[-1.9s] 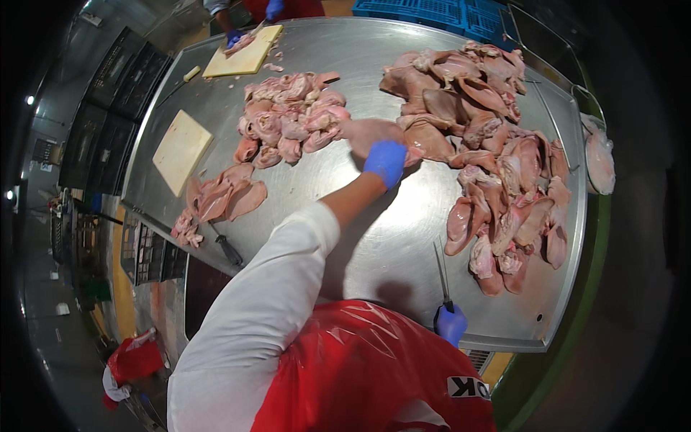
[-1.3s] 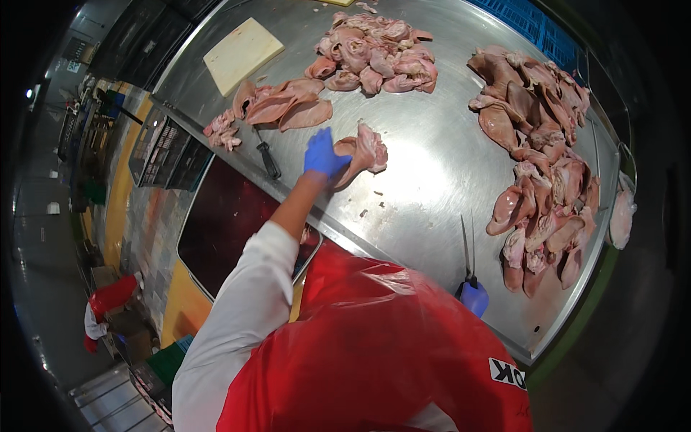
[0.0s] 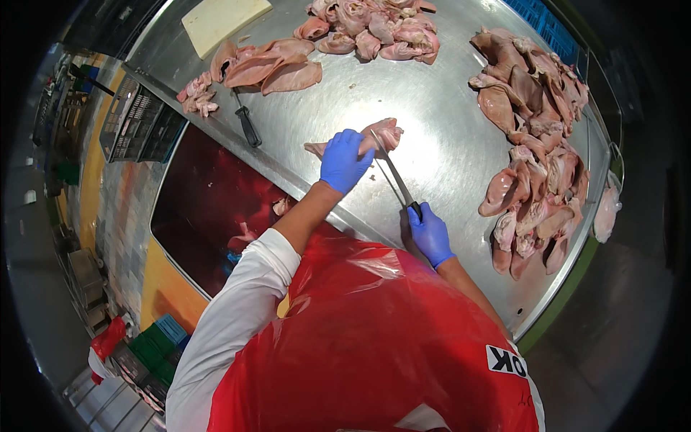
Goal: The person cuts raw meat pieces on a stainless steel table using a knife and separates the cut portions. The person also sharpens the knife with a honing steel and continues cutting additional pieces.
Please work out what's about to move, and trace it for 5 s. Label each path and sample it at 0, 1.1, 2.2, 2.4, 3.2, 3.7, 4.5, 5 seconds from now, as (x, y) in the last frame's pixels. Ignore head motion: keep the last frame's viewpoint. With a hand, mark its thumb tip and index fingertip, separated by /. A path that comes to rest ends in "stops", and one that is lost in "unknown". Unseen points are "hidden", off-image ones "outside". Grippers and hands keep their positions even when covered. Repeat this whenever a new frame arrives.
long black-handled knife: (397, 178) (374, 136) (379, 152) (386, 167) (408, 178) (370, 165) (407, 200) (459, 199)
raw pig ear: (354, 145) (356, 146) (357, 147) (360, 150) (357, 159) (357, 181) (346, 180) (265, 93)
left hand: (371, 153)/(363, 140) (370, 153)/(366, 136) (368, 154)/(354, 142) (369, 156)/(357, 145) (368, 171)/(355, 152) (363, 187)/(364, 175) (350, 186)/(350, 176) (274, 83)/(246, 82)
right hand: (411, 211)/(419, 213) (390, 168)/(405, 171) (397, 179)/(408, 180) (404, 188)/(415, 188) (422, 210)/(432, 211) (394, 188)/(405, 183) (430, 222)/(437, 219) (455, 228)/(459, 231)

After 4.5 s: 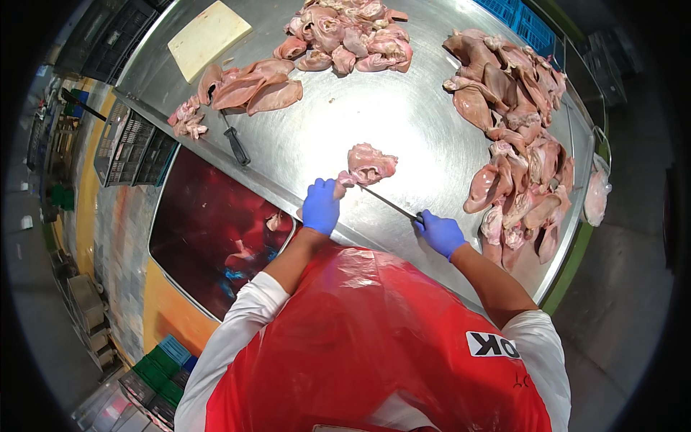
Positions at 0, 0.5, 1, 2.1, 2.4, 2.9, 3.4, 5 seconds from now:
long black-handled knife: (393, 205) (443, 200) (444, 212) (444, 221) (446, 214) (453, 212) (451, 209) (367, 161)
raw pig ear: (333, 190) (251, 113) (240, 89) stops
raw pig ear: (473, 107) (473, 107) (473, 107) (462, 113) (407, 117) (354, 153) (357, 152) (330, 151)
pink meat chunk: (371, 164) (371, 164) (386, 166) hidden hidden hidden hidden hidden
left hand: (336, 196)/(336, 187) (259, 103)/(233, 104) (383, 176)/(381, 153) (440, 96)/(437, 91) (384, 104)/(377, 105) (345, 101)/(336, 81) (383, 163)/(351, 125) (344, 153)/(341, 146)
right hand: (417, 224)/(424, 221) (442, 228)/(447, 230) (439, 241)/(441, 245) (435, 248)/(435, 252) (439, 243)/(437, 247) (445, 236)/(440, 242) (446, 234)/(442, 239) (380, 185)/(393, 186)

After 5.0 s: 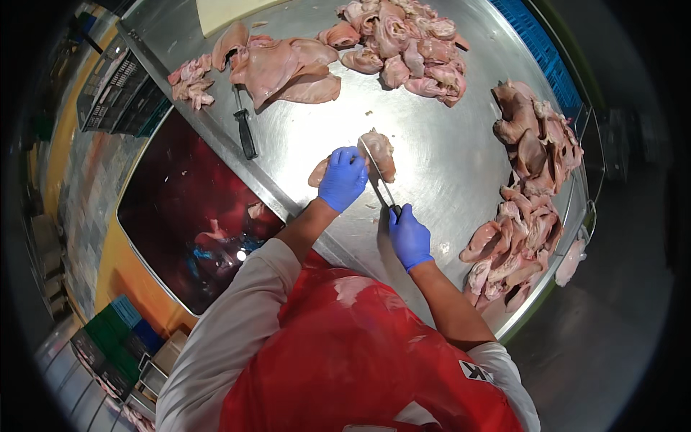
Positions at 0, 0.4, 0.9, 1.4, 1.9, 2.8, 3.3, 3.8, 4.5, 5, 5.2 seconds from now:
long black-handled knife: (383, 184) (361, 141) (358, 142) (398, 203) (397, 200) (400, 205) (414, 223) (390, 215) (347, 169) (337, 159) (364, 184)
raw pig ear: (351, 165) (346, 159) (344, 160) (352, 158) (349, 171) (350, 179) (355, 177) (342, 189) (345, 185) (338, 185) (337, 183)
left hand: (362, 169)/(361, 160) (360, 163)/(359, 155) (360, 165)/(358, 159) (360, 170)/(352, 153) (355, 183)/(360, 168) (357, 191)/(360, 173) (344, 173)/(346, 162) (349, 197)/(352, 193) (343, 194)/(347, 185) (333, 199)/(344, 190) (329, 193)/(339, 183)
right hand: (391, 213)/(402, 217) (374, 170)/(385, 172) (374, 177)/(385, 178) (411, 234)/(420, 236) (412, 229)/(421, 228) (414, 231)/(424, 229) (427, 252)/(434, 253) (405, 246)/(412, 246) (367, 197)/(376, 195) (360, 186)/(367, 184) (385, 208)/(389, 207)

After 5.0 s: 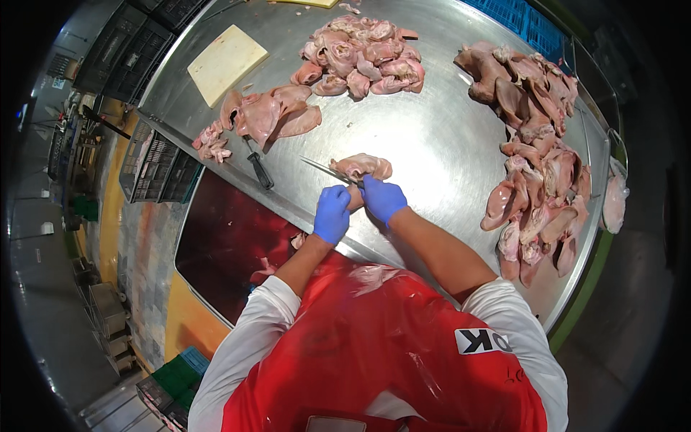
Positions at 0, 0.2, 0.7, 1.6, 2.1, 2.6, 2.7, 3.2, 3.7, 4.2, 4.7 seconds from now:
long black-handled knife: (337, 174) (367, 188) (430, 207) (442, 209) (456, 224) (456, 224) (456, 224) (451, 206) (450, 204) (400, 194) (407, 198)
raw pig ear: (350, 198) (350, 196) (270, 147) (277, 99) (282, 72) stops
raw pig ear: (498, 204) (498, 204) (498, 204) (498, 204) (495, 202) (421, 189) (394, 195) (342, 184) (361, 166) (359, 179) (369, 186)
pink meat chunk: (363, 166) (363, 166) (363, 166) (367, 41) hidden hidden hidden hidden hidden hidden hidden
left hand: (343, 207)/(349, 197) (339, 203)/(343, 192) (254, 156)/(247, 151) (360, 56)/(336, 47) (346, 144)/(339, 127) (388, 173)/(401, 193) (388, 169)/(407, 182) (351, 188)/(328, 173) (364, 180)/(360, 159) (373, 182)/(369, 170) (383, 190)/(381, 179)
right hand: (364, 191)/(371, 188) (393, 203)/(398, 203) (438, 235)/(443, 238) (449, 239)/(456, 241) (498, 207)/(509, 213) (430, 197)/(430, 199) (403, 205)/(404, 205) (462, 237)/(471, 234) (460, 232)/(467, 231) (414, 223)/(424, 227) (417, 227)/(429, 232)

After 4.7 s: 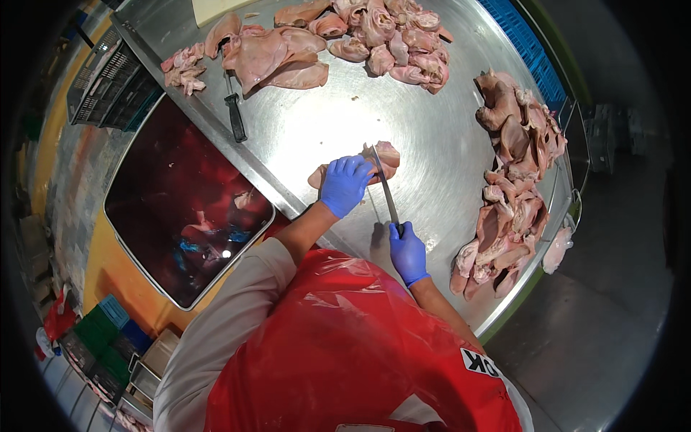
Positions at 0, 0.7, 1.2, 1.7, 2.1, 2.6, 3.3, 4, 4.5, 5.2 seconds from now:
long black-handled knife: (388, 193) (383, 192) (369, 157) (382, 191) (378, 183) (371, 162) (389, 190) (374, 167) (365, 166) (430, 229)
raw pig ear: (354, 170) (353, 177) (351, 171) (352, 178) (352, 181) (352, 186) (343, 170) (340, 170) (337, 174) (287, 112)
left hand: (366, 178)/(369, 166) (370, 186)/(370, 177) (365, 175)/(358, 162) (357, 182)/(357, 169) (355, 184)/(357, 171) (361, 212)/(362, 187) (362, 185)/(362, 174) (361, 185)/(358, 176) (349, 192)/(354, 182) (293, 103)/(294, 109)
right hand: (391, 226)/(400, 232) (389, 222)/(400, 226) (377, 188)/(389, 191) (391, 221)/(402, 225) (389, 214)/(400, 217) (382, 192)/(393, 191) (393, 218)/(399, 220) (377, 195)/(383, 194) (370, 195)/(378, 194) (416, 250)/(414, 255)

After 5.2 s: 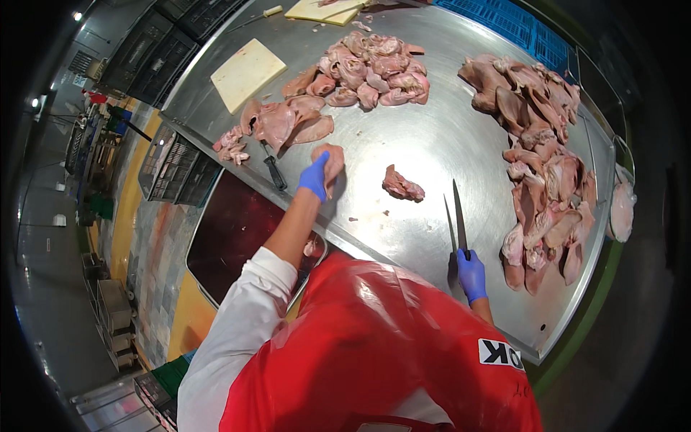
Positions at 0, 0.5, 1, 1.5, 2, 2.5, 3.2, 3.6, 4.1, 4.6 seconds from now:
long black-handled knife: (460, 224) (457, 230) (480, 231) (479, 244) (479, 244) (479, 244) (479, 244) (479, 244) (481, 237) (479, 233)
raw pig ear: (328, 164) (278, 93) stops
raw pig ear: (523, 158) (523, 158) (523, 158) (526, 158) (518, 135) (350, 179) (352, 180) (349, 177) (365, 154) (364, 169)
pink meat chunk: (403, 186) (403, 186) (384, 97) hidden hidden hidden hidden hidden hidden hidden
left hand: (320, 152)/(326, 157) (355, 140)/(340, 122) (378, 110)/(373, 105) (357, 165)/(343, 147) (332, 209)/(322, 194) (383, 198)/(378, 167) (374, 196)/(361, 167) (365, 182)/(357, 175) (366, 162)/(354, 145) (363, 157)/(358, 155)
right hand: (460, 251)/(462, 259) (452, 259)/(453, 266) (469, 259)/(478, 263) (522, 150)/(528, 155) (520, 144)/(521, 147) (416, 186)/(428, 175) (452, 179)/(463, 195) (454, 189)/(464, 202) (480, 258)/(495, 257) (475, 261)/(486, 262)

